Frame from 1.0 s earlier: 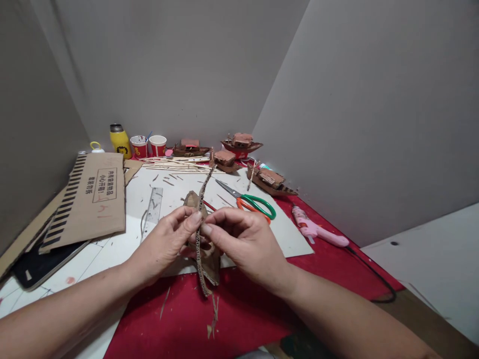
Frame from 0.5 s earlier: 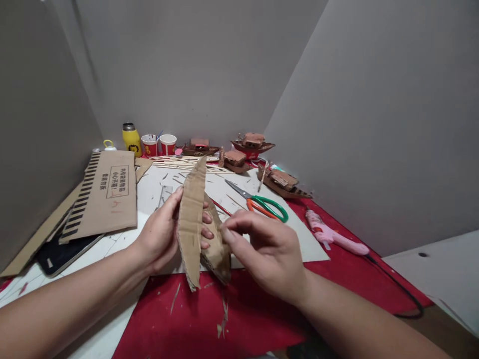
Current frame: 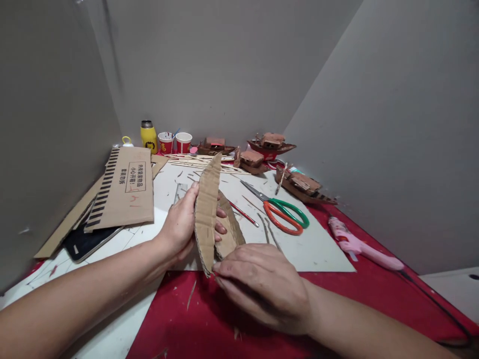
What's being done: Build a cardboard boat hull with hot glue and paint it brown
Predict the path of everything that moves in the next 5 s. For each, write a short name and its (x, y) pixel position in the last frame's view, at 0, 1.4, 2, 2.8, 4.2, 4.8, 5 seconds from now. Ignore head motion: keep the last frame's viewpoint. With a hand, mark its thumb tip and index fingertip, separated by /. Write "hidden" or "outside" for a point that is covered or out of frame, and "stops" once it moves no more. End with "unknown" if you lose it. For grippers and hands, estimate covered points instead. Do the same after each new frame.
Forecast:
leaf-shaped corrugated cardboard piece: (207, 212) (226, 220) (219, 205) (216, 211) (211, 179) (224, 159) (218, 163)
left hand: (197, 184)/(220, 199) (204, 206)/(231, 229) (202, 199)/(226, 227) (200, 201)/(223, 233) unknown
right hand: (223, 282)/(214, 278) (229, 326)/(223, 331) (217, 284)/(211, 288) (212, 276)/(211, 286) (218, 237)/(216, 270) (249, 227)/(236, 249) (257, 233)/(255, 247)

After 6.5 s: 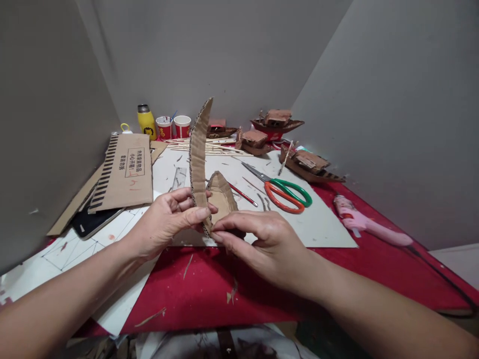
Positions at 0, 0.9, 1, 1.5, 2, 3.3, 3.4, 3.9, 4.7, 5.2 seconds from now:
leaf-shaped corrugated cardboard piece: (198, 169) (199, 178) (200, 179) (189, 170) (190, 170) (194, 175) (194, 174) (202, 177) (225, 211) (199, 236)
left hand: (211, 211)/(212, 199) (210, 213)/(214, 204) (209, 213)/(215, 205) (204, 204)/(209, 191) (204, 207)/(209, 193) (207, 209)/(214, 199) (208, 213)/(215, 198) (214, 231)/(222, 207) (218, 236)/(232, 229) (183, 181)/(203, 183)
right hand: (216, 235)/(211, 239) (213, 238)/(216, 242) (213, 238)/(216, 243) (218, 230)/(221, 237) (218, 237)/(216, 241) (217, 239)/(219, 247) (216, 239)/(220, 247) (216, 230)/(221, 234) (231, 203)/(219, 212) (203, 240)/(203, 252)

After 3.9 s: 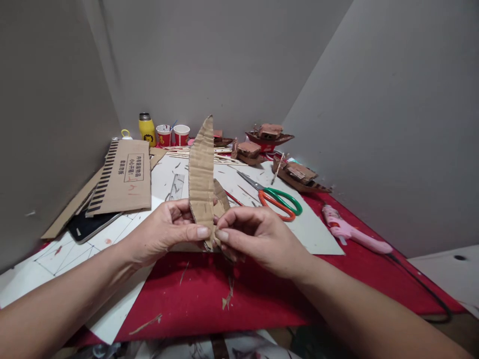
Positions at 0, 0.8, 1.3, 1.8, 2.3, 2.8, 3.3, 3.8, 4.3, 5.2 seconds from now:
leaf-shaped corrugated cardboard piece: (201, 183) (223, 215) (198, 239) (186, 253) (228, 261) (238, 245) (233, 247) (236, 242) (237, 244) (213, 242)
left hand: (212, 235)/(220, 212) (216, 239)/(229, 234) (184, 187)/(202, 189) (177, 179)/(193, 186) (234, 199)/(235, 203) (249, 197)/(254, 198) (245, 200)/(249, 202) (246, 185)/(239, 193) (237, 182)/(227, 196) (214, 186)/(209, 203)
right hand: (214, 234)/(219, 238) (228, 208)/(217, 216) (202, 242)/(201, 256) (216, 219)/(214, 231) (254, 185)/(246, 195) (258, 175)/(252, 188) (253, 177)/(250, 191) (249, 180)/(250, 192) (235, 175)/(238, 185) (213, 187)/(218, 195)

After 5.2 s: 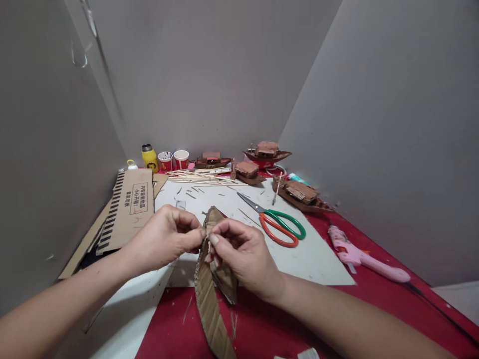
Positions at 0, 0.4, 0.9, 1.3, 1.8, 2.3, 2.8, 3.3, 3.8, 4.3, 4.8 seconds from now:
leaf-shaped corrugated cardboard piece: (207, 297) (201, 298) (195, 293) (196, 285) (196, 289) (191, 287) (192, 288) (191, 287) (191, 285) (191, 288) (191, 291)
left hand: (208, 235)/(204, 252) (205, 240)/(204, 252) (203, 241)/(204, 251) (202, 237)/(204, 250) (201, 245)/(206, 251) (201, 243)/(208, 253) (200, 245)/(207, 259) (200, 246)/(209, 259) (200, 246)/(210, 260) (200, 247)/(208, 262) (199, 250)/(201, 264)
right hand: (206, 238)/(212, 243) (203, 241)/(208, 245) (201, 241)/(207, 245) (200, 237)/(207, 241) (199, 244)/(207, 244) (196, 241)/(206, 246) (197, 245)/(206, 249) (198, 246)/(206, 250) (199, 245)/(207, 250) (200, 248)/(207, 252) (205, 251)/(207, 257)

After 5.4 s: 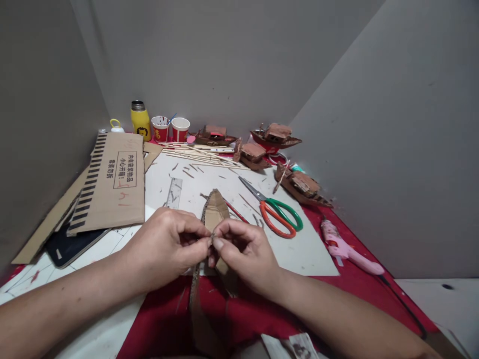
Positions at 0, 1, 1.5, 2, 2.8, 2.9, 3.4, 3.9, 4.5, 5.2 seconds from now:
leaf-shaped corrugated cardboard piece: (195, 297) (194, 309) (204, 304) (208, 301) (215, 310) (213, 308) (215, 305) (214, 308) (213, 305) (207, 287)
thin brown paper layer of cardboard: hidden hidden hidden (215, 247) (221, 258) (220, 257) (217, 267) (218, 270) (224, 275) (219, 286)
left hand: (206, 242)/(211, 257) (204, 246)/(211, 265) (212, 235)/(213, 252) (206, 220)/(194, 246) (222, 244)/(197, 264) (217, 239)/(196, 261) (214, 234)/(194, 257) (221, 246)/(200, 261) (225, 247)/(205, 262) (215, 232)/(195, 242)
right hand: (209, 244)/(215, 246) (205, 246)/(216, 252) (217, 247)/(218, 255) (215, 258)/(218, 266) (234, 253)/(221, 258) (232, 255)/(219, 259) (229, 275)/(220, 274) (230, 281)/(220, 276) (229, 262)/(218, 259) (233, 290)/(220, 286)

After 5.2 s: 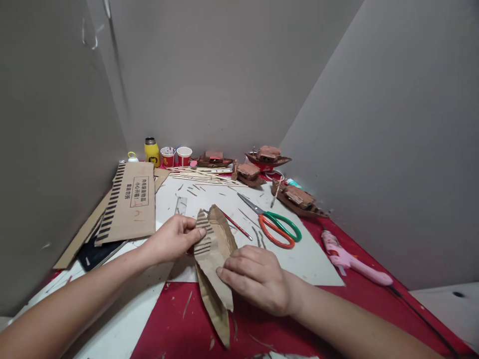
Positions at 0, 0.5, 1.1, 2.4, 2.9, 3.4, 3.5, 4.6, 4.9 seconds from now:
leaf-shaped corrugated cardboard piece: (208, 279) (214, 280) (215, 279) (209, 242) (220, 259) (220, 257) (220, 257) (230, 253) (224, 257)
thin brown paper layer of cardboard: (217, 277) (223, 284) (222, 290) hidden hidden hidden hidden hidden hidden
left hand: (213, 236)/(198, 245) (222, 261)/(211, 263) (216, 253)/(200, 257) (204, 226)/(203, 225) (218, 248)/(226, 252) (219, 258)/(217, 268) (219, 259)/(217, 269) (222, 261)/(220, 265) (225, 255)/(222, 271)
right hand: (228, 280)/(218, 278) (225, 269)/(216, 265) (230, 291)/(223, 289) unknown

